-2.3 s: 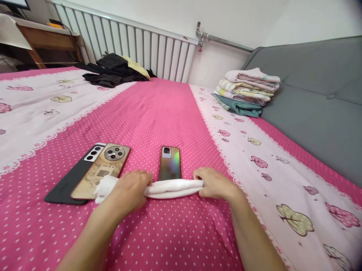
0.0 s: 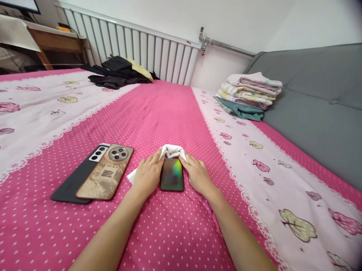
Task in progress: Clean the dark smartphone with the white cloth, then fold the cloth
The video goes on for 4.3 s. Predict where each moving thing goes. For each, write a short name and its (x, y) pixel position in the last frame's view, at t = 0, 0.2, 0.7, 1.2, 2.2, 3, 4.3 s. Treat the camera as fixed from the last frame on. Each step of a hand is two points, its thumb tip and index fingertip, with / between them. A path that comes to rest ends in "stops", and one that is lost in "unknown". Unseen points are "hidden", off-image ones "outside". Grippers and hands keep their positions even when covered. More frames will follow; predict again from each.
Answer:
white cloth: (172, 151) (172, 154) (172, 169) (173, 188) (173, 196) (173, 194) (173, 242)
left hand: (160, 165)/(167, 155) (161, 168)/(169, 162) (150, 179)/(163, 180) (145, 192)/(157, 202) (145, 197)/(154, 208) (146, 195)/(155, 204) outside/(133, 265)
right hand: (191, 169)/(179, 156) (192, 169)/(178, 161) (198, 176)/(188, 179) (199, 187)/(190, 193) (198, 191)/(190, 192) (196, 188)/(188, 187) (225, 236)/(215, 219)

